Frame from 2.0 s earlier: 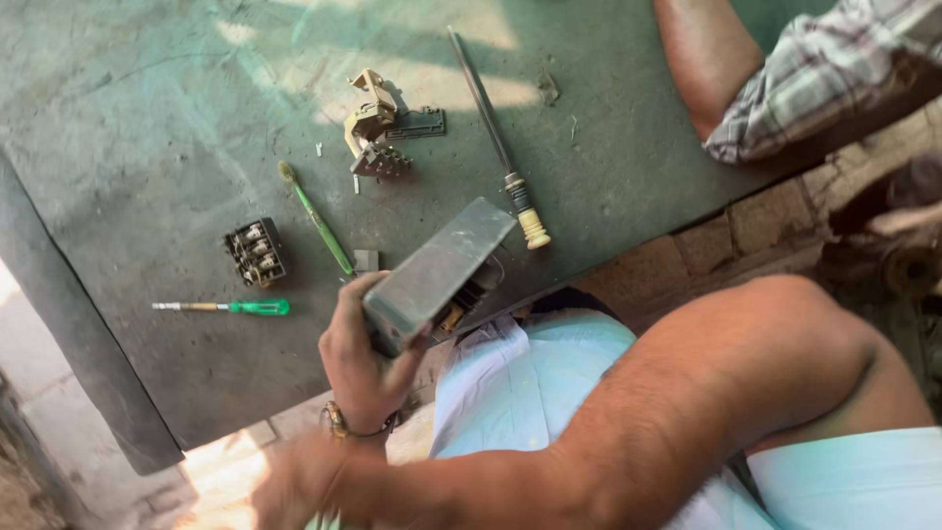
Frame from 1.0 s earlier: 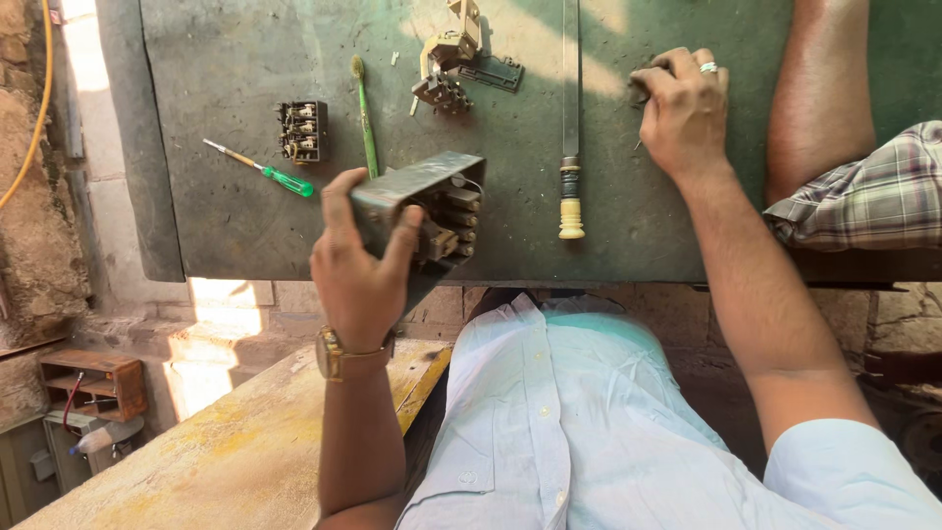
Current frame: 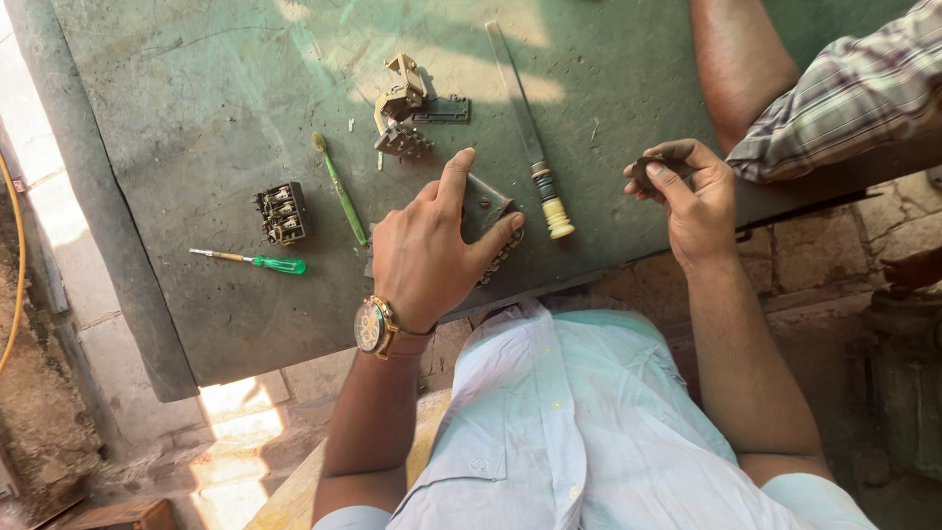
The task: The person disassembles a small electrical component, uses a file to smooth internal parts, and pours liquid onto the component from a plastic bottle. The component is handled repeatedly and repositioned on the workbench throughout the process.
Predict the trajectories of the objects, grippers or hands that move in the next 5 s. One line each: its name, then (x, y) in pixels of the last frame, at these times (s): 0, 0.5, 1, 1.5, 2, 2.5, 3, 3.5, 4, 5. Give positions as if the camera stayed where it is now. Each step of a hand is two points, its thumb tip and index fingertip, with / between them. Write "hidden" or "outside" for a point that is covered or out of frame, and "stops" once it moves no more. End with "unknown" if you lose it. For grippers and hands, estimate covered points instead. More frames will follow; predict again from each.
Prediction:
grey metal switch housing with contacts: (483, 221) (455, 210) (440, 254) (431, 286) (432, 289) (420, 240) (416, 211) (401, 182) (393, 204) (354, 151)
small piece of sandpaper: (645, 172) (621, 149) (638, 224) (587, 314) (598, 292) (586, 295) (611, 271) (500, 224) (497, 218) (490, 200)
left hand: (517, 220)/(463, 149) (486, 202)/(430, 126) (461, 242)/(395, 137) (450, 321)/(394, 213) (434, 305)/(405, 202) (405, 264)/(412, 171) (450, 213)/(413, 90) (441, 206)/(400, 79) (441, 197)/(436, 60) (447, 106)/outside
right hand: (646, 157)/(643, 152) (628, 150)/(622, 128) (651, 242)/(633, 214) (600, 358)/(579, 314) (585, 308)/(579, 299) (574, 321)/(567, 300) (577, 290)/(566, 262) (467, 263)/(459, 243) (464, 303)/(461, 232) (455, 291)/(454, 200)

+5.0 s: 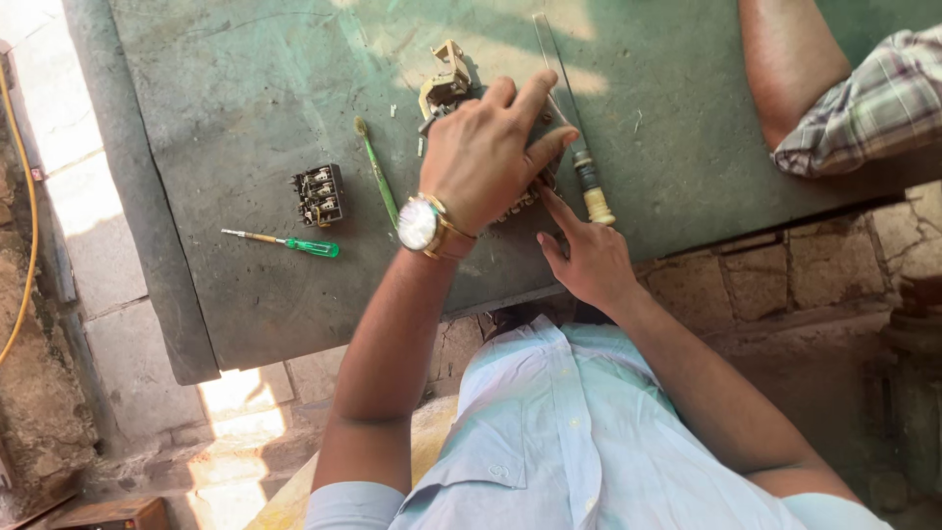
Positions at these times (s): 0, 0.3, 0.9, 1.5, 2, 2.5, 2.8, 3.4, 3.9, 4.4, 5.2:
grey metal switch housing with contacts: (530, 150) (531, 148) (541, 147) (542, 143) (542, 143) (547, 135) (548, 134) (551, 140) (554, 144) (557, 139) (550, 135)
small piece of sandpaper: (542, 187) (544, 183) (552, 206) (543, 182) (540, 178) hidden hidden hidden hidden hidden hidden
left hand: (573, 135)/(545, 70) (575, 136)/(546, 66) (579, 134)/(547, 66) (580, 131)/(547, 60) (578, 129)/(548, 61) (586, 121)/(557, 55) (587, 124)/(558, 56) (588, 127)/(562, 58) (590, 128)/(565, 59) (592, 124)/(566, 54) (594, 113)/(562, 44)
right hand: (536, 232)/(541, 179) (534, 231)/(541, 177) (558, 217)/(553, 195) (548, 192)/(543, 174) (535, 218)/(543, 168) (535, 218)/(542, 153) (540, 220)/(544, 156) (559, 217)/(542, 158) (562, 221)/(543, 160) (558, 216)/(539, 157) (558, 227)/(547, 162)

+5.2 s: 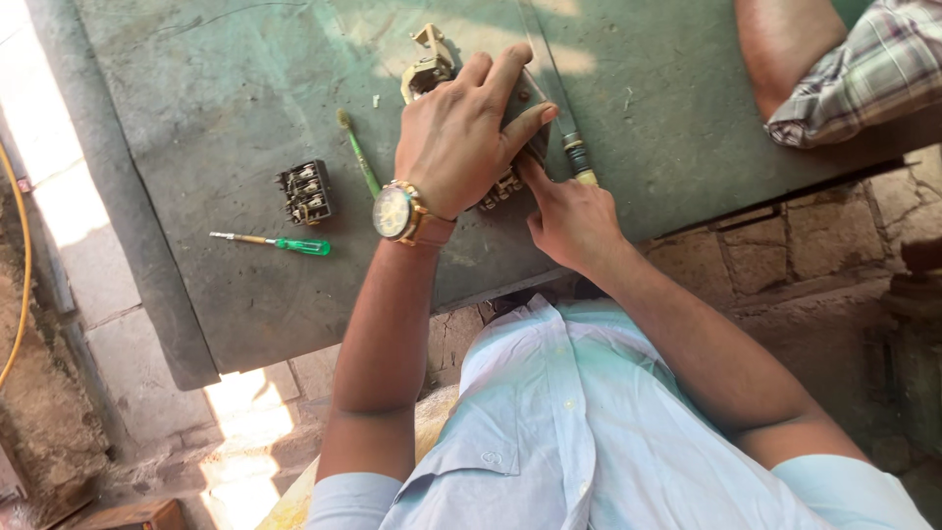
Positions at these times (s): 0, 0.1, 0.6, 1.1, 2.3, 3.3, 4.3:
grey metal switch housing with contacts: (518, 132) (516, 125) (519, 117) (519, 113) (511, 94) (546, 61) (561, 40)
left hand: (556, 110)/(523, 49) (554, 104)/(521, 42) (553, 99)/(518, 36) (554, 96)/(517, 29) (580, 41)/outside (612, 19)/outside (621, 31)/outside
right hand: (539, 213)/(524, 153) (536, 209)/(520, 149) (536, 205)/(522, 144) (533, 203)/(520, 145) (526, 192)/(513, 154) (548, 182)/(542, 121) (556, 178)/(551, 120)

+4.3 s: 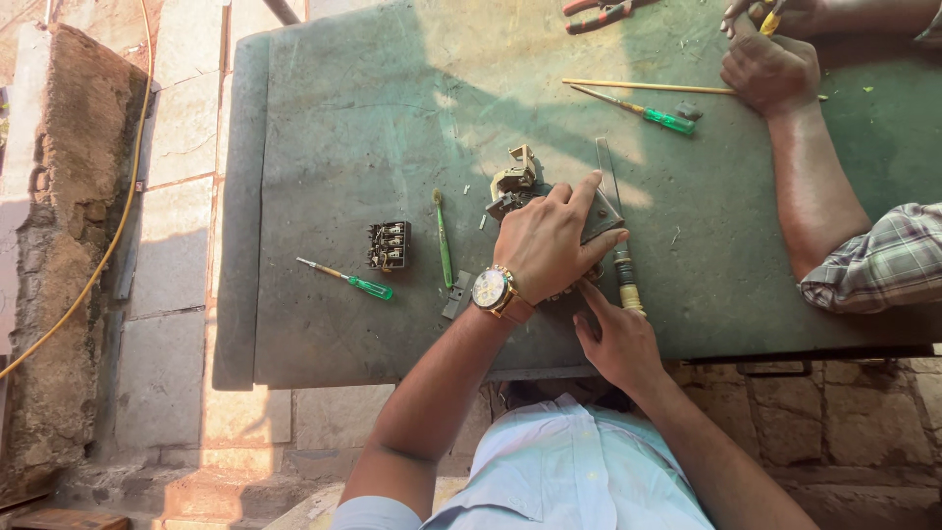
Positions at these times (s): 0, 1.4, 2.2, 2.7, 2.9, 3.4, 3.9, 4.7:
right hand: (573, 316)/(577, 273) (589, 314)/(583, 300) (562, 324)/(565, 286) stops

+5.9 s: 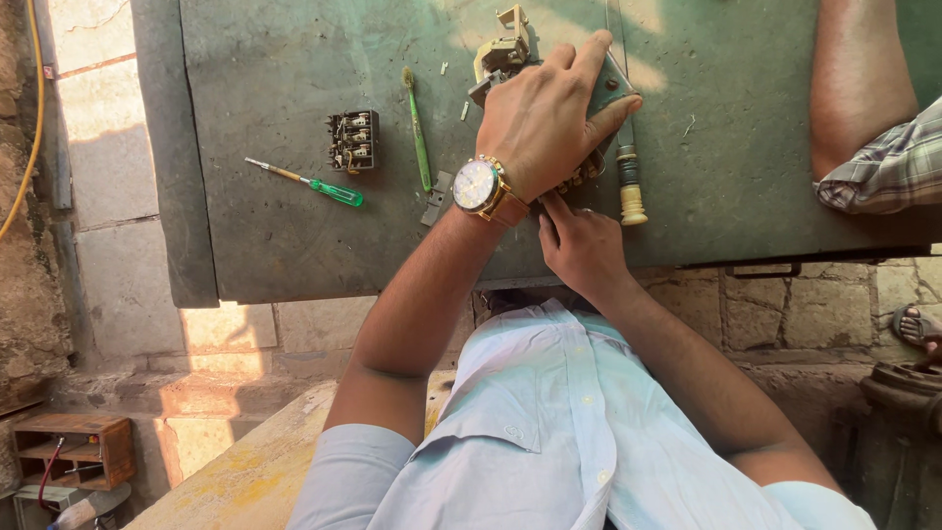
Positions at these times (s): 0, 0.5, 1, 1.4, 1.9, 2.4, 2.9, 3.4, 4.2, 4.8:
grey metal switch housing with contacts: (592, 118) (596, 119) (598, 120) (595, 118) (594, 113) (599, 110) (595, 112) (597, 110) (606, 105) (611, 99)
small piece of sandpaper: hidden (547, 220) hidden hidden hidden hidden hidden (542, 195) (565, 197) (559, 201)
left hand: (641, 101)/(597, 25) (642, 109)/(600, 33) (646, 113)/(607, 38) (643, 113)/(605, 39) (649, 103)/(611, 27) (650, 99)/(611, 23) (650, 99)/(614, 23) (656, 94)/(619, 16) (665, 77)/(613, 1) (662, 82)/(611, 5)
right hand: (544, 225)/(543, 191) (550, 236)/(549, 191) (549, 236)/(551, 194) (549, 236)/(550, 188) (543, 226)/(549, 181) (546, 226)/(550, 179) (548, 221)/(550, 178) (548, 212)/(550, 177) (572, 197)/(573, 189) (551, 210)/(557, 180)

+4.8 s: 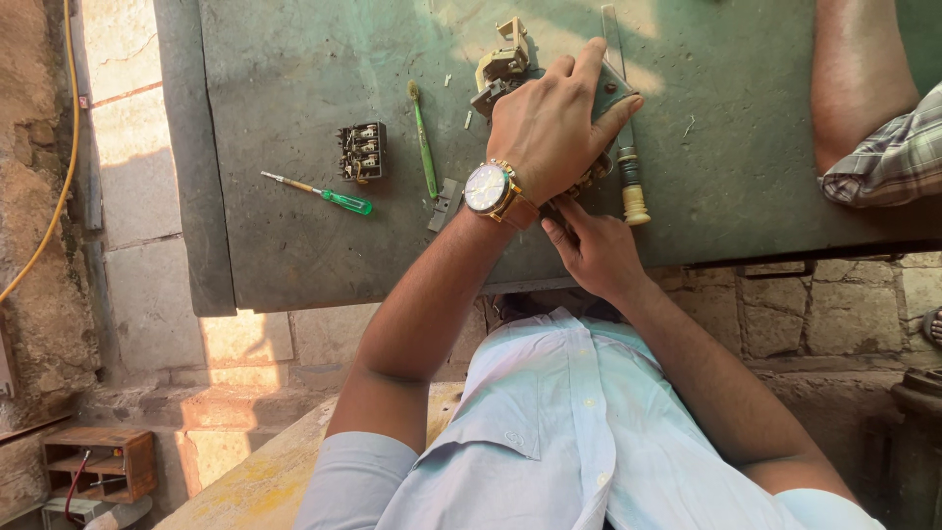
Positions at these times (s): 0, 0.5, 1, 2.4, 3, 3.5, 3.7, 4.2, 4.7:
small piece of sandpaper: (553, 215) (550, 217) (541, 211) (540, 204) (543, 204) (545, 207) (542, 202) (539, 196) (536, 182)
left hand: (639, 104)/(590, 36) (644, 109)/(599, 47) (645, 115)/(607, 42) (648, 118)/(613, 50) (642, 118)/(610, 48) (645, 118)/(615, 45) (645, 116)/(615, 45) (645, 113)/(619, 41) (654, 108)/(640, 29)
right hand: (545, 224)/(551, 195) (536, 224)/(545, 197) (525, 212)/(539, 178) (527, 213)/(541, 178) (527, 213)/(541, 180) (525, 217)/(541, 177) (522, 216)/(539, 176) (520, 212)/(538, 173) (515, 201)/(540, 157)

